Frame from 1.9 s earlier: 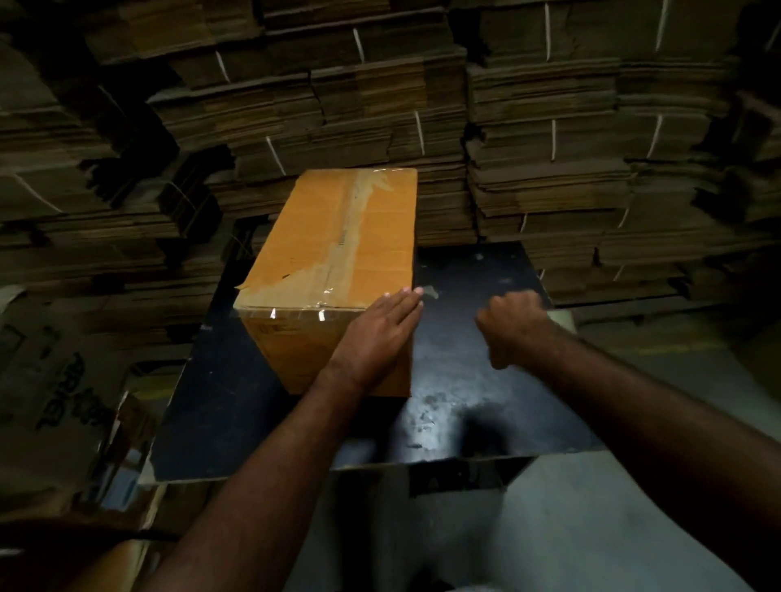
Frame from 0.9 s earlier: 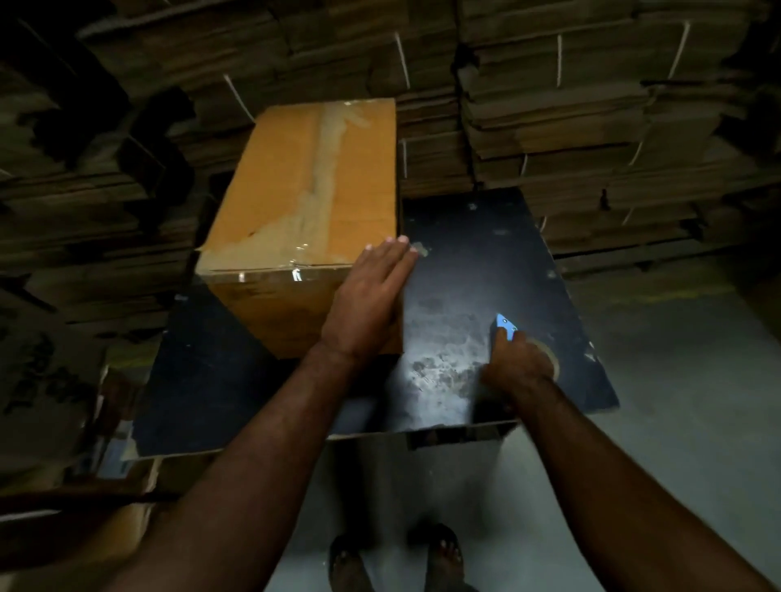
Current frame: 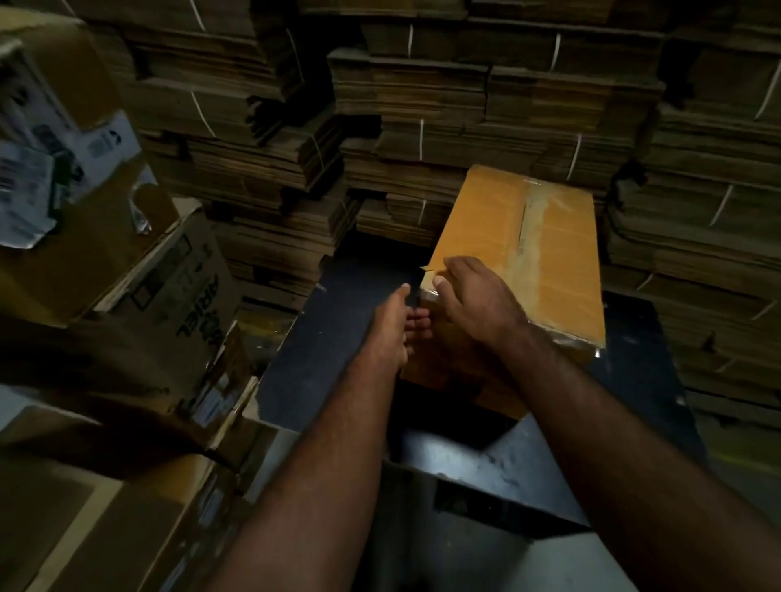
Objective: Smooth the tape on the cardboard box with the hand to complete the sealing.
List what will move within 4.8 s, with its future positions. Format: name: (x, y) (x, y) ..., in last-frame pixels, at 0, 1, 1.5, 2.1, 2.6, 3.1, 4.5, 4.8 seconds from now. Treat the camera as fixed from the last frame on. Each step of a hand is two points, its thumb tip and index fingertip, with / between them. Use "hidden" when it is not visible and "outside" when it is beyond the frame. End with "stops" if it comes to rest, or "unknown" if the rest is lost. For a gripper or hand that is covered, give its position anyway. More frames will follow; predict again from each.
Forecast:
left hand: (411, 288)/(430, 317) (397, 301)/(403, 283) (431, 265)/(421, 246) (444, 305)/(445, 270) (468, 309)/(466, 282) (492, 315)/(494, 284) (536, 333)/(537, 303) (538, 336)/(534, 300)
right hand: (440, 277)/(447, 261) (430, 315)/(442, 280) (448, 303)/(460, 275) (472, 305)/(484, 281) (495, 304)/(506, 282) (513, 314)/(526, 289) (566, 335)/(577, 304) (570, 347)/(580, 308)

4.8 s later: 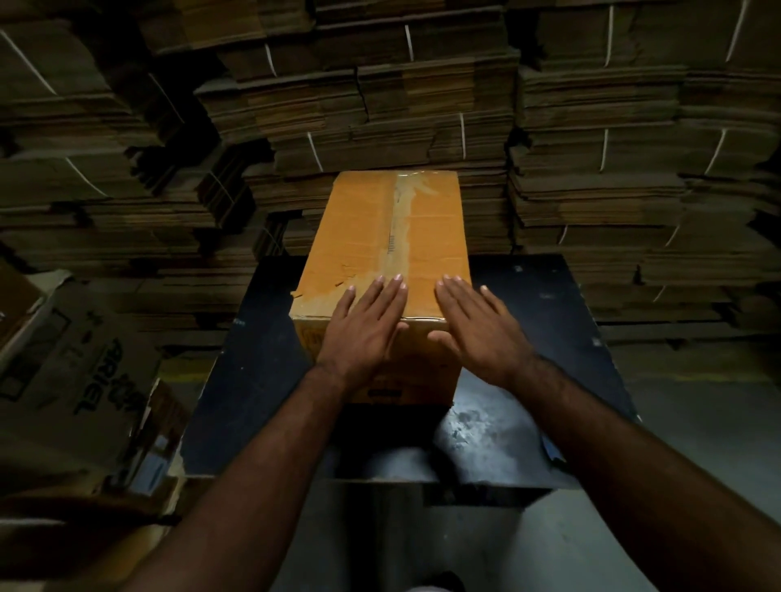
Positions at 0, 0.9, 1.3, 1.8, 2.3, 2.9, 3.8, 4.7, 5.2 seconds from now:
left hand: (403, 323)/(401, 289) (441, 322)/(419, 282) (471, 325)/(454, 289) (450, 352)/(448, 301) (475, 320)/(456, 302) (437, 343)/(448, 294) (426, 356)/(441, 293) (392, 296)/(387, 271) (346, 305)/(325, 283)
right hand: (435, 326)/(446, 285) (462, 330)/(469, 283) (512, 338)/(505, 302) (472, 312)/(467, 308) (535, 291)/(504, 293) (462, 288)/(471, 279) (432, 364)/(469, 307) (441, 287)/(461, 262) (461, 303)/(480, 272)

